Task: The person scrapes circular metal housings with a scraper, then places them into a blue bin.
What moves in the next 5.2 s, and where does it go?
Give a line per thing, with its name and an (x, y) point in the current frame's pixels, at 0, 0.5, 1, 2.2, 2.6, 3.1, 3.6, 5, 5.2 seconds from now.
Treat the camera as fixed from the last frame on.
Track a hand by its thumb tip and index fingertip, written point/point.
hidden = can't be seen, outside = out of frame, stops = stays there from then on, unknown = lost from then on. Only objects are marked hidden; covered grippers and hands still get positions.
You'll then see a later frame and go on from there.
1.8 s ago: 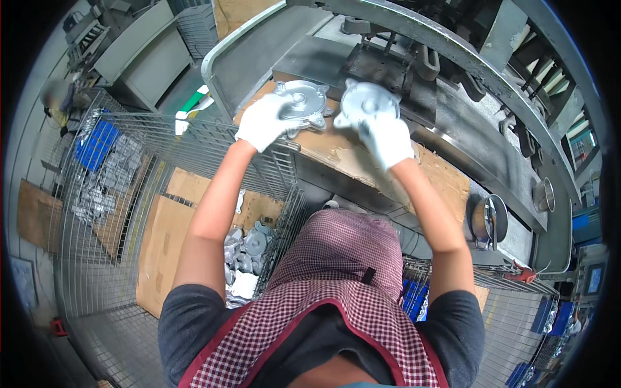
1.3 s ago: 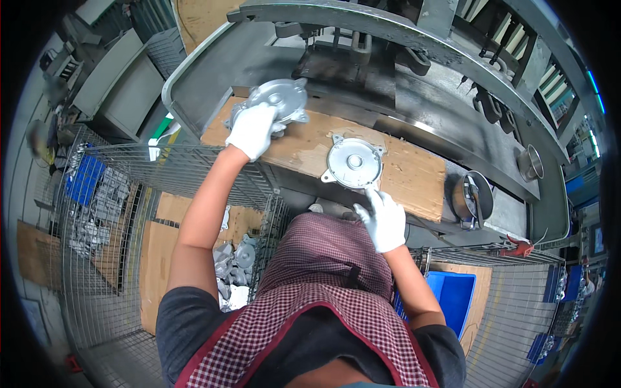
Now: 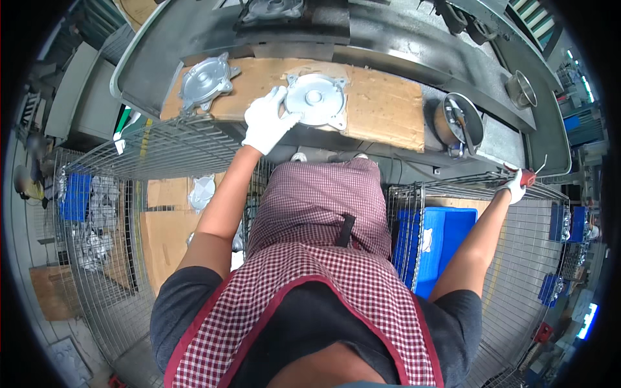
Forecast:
round silver metal housing: (315, 99) (315, 99) (314, 98) (315, 100) (315, 99) (316, 98) (316, 99) (318, 100) (328, 115)
red-handled scraper tool: (527, 178) (367, 134) (332, 117) (371, 97) (376, 139) (540, 169) (529, 184) stops
thin dark brush: (465, 130) (465, 130) (465, 130) (465, 130) (465, 130) (465, 130) (471, 130) (449, 54) (478, 126)
left hand: (299, 111)/(286, 85) (305, 125)/(293, 98) (307, 125)/(286, 87) (305, 124)/(287, 87) (304, 124)/(288, 89) (296, 113)/(286, 90) (291, 112)/(284, 91) (309, 133)/(296, 113) (315, 150)/(303, 127)
right hand: (518, 167)/(519, 179) (372, 144)/(385, 138) (333, 127)/(357, 123) (369, 107)/(389, 109) (374, 149)/(396, 146) (527, 158)/(536, 170) (476, 140)/(481, 137) (464, 82)/(468, 77) (478, 136)/(488, 130)

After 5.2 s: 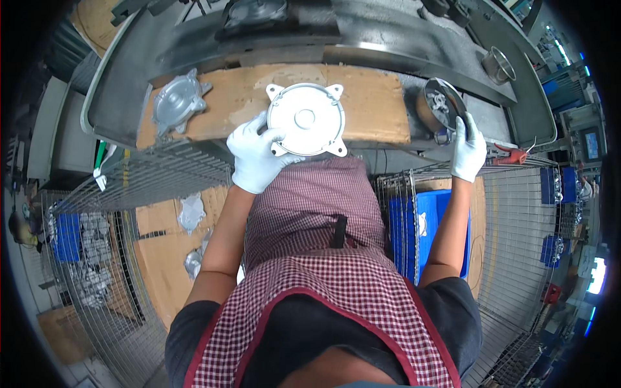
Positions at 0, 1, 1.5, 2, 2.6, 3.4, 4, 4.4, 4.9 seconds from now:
round silver metal housing: (306, 119) (361, 183) (359, 182) (364, 185) (416, 221) (440, 227) hidden hidden hidden
thin dark brush: (455, 107) (450, 121) (450, 121) (450, 121) (450, 121) (450, 121) (450, 121) (448, 115) (420, 37)
left hand: (297, 155)/(282, 134) (344, 240)/(323, 190) (348, 236)/(324, 200) (347, 236)/(322, 195) (318, 212)/(317, 189) (187, 104)/(179, 103) (185, 99)/(177, 89) (153, 96)/(148, 97) (147, 97)/(146, 106)
right hand: (457, 116)/(465, 110) (409, 188)/(386, 177) (418, 177)/(385, 168) (425, 186)/(390, 171) (422, 225)/(421, 221) (401, 219)/(402, 220) (449, 150)/(466, 150) (452, 117)/(457, 114) (417, 35)/(423, 41)

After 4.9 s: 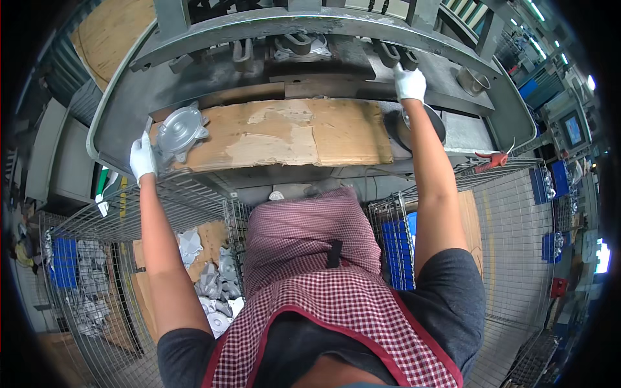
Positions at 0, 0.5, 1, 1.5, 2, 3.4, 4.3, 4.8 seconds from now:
thin dark brush: (398, 64) (354, 71) (327, 58) (302, 48) (236, 39) (428, 128) stops
left hand: (146, 132)/(145, 140) (149, 131)/(147, 138) (148, 132)/(149, 138) (150, 131)/(151, 137) (150, 130)/(151, 136) (137, 161)/(143, 151) (237, 292)/(245, 293) (237, 274)/(245, 278)
right hand: (395, 63)/(401, 67) (366, 83)/(371, 79) (277, 22)/(281, 16) (302, 47)/(305, 47) (228, 44)/(239, 47) (405, 152)/(424, 145) (158, 188)/(160, 177) (142, 174)/(145, 163)

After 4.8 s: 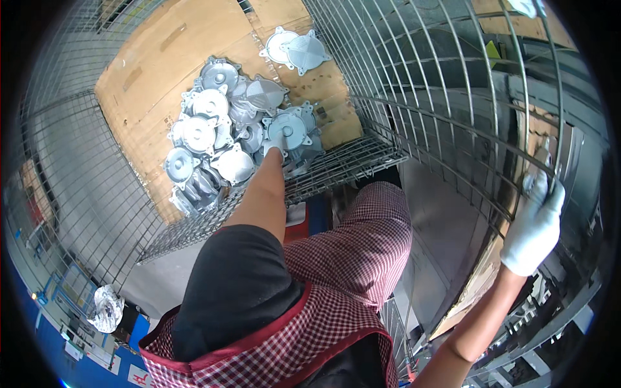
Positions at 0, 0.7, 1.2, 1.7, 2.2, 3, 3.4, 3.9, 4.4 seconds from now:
stack of silver metal housings: (288, 131) (221, 106) (205, 125) (204, 123) (214, 104) (289, 106) (539, 248) (537, 170) (538, 171)
left hand: (281, 132)/(275, 139) (211, 113)/(209, 118) (202, 136)/(208, 142) (204, 133)/(212, 137) (215, 114)/(216, 111) (262, 124)/(247, 84) (568, 209)/(577, 165) (557, 173)/(556, 159) (562, 139)/(563, 118)
right hand: (539, 177)/(543, 176) (547, 188)/(549, 190) (553, 200)/(554, 203) (552, 204)/(552, 207) (550, 205)/(553, 204) (519, 155)/(525, 152) (541, 284)/(556, 272) (501, 279)/(494, 247) (463, 332)/(466, 326)

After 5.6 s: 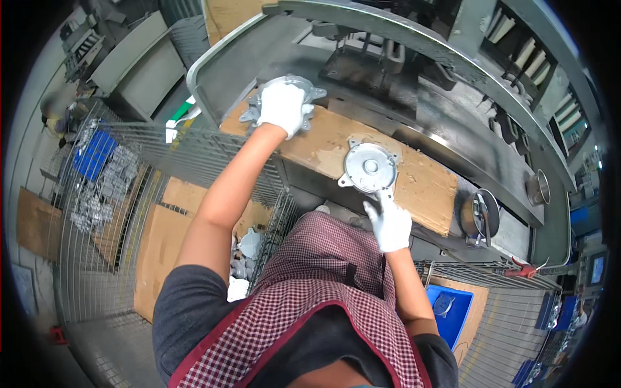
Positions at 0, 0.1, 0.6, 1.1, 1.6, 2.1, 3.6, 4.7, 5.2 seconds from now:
red-handled scraper tool: (524, 270) (524, 270) (524, 270) (524, 270) (527, 269) (498, 256) (381, 169) (390, 205) (539, 269)
round silver metal housing: (288, 94) (324, 90) (359, 67) stops
left hand: (309, 109)/(299, 104) (329, 108)/(320, 101) (349, 79)/(350, 76) (367, 100)/(361, 85) (352, 184)/(349, 153) (355, 188)/(350, 160) unknown
right hand: (368, 203)/(378, 195) (374, 220)/(384, 212) (399, 248)/(407, 244) (491, 262)/(499, 267) (521, 261)/(519, 264) (477, 263)/(478, 262) (378, 178)/(392, 179) (390, 216)/(405, 219) (534, 258)/(534, 271)

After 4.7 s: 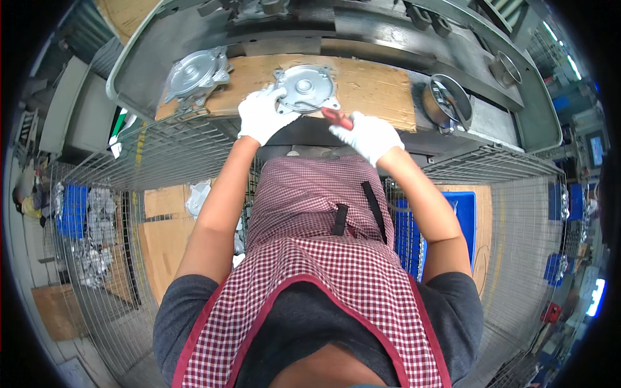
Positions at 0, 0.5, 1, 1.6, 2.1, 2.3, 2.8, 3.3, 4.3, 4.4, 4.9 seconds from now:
round silver metal housing: (306, 87) (305, 88) (304, 90) (306, 90) (306, 90) (307, 92) (319, 126) (336, 139) (367, 157) (384, 178) (430, 229)
red-handled scraper tool: (336, 117) (535, 149) (522, 155) stops
thin dark brush: (453, 107) (453, 107) (458, 108) (461, 95) (463, 83) (468, 114) (460, 113) stops
left hand: (296, 114)/(284, 93) (286, 108)/(276, 87) (287, 109)/(276, 91) (288, 108)/(279, 89) (302, 120)/(285, 98) (301, 124)/(287, 106) (305, 172)/(284, 137) (318, 191)/(302, 146) (337, 195)/(336, 143) (336, 193)/(339, 145) (319, 191)/(317, 169)
right hand: (339, 127)/(361, 127) (524, 138)/(529, 154) (459, 117)/(467, 111) outside (468, 82)/(471, 83) (476, 111)/(480, 117) (458, 127)/(480, 128) (383, 142)/(368, 147) (393, 167)/(382, 154) (405, 182)/(396, 172) (439, 228)/(435, 224)

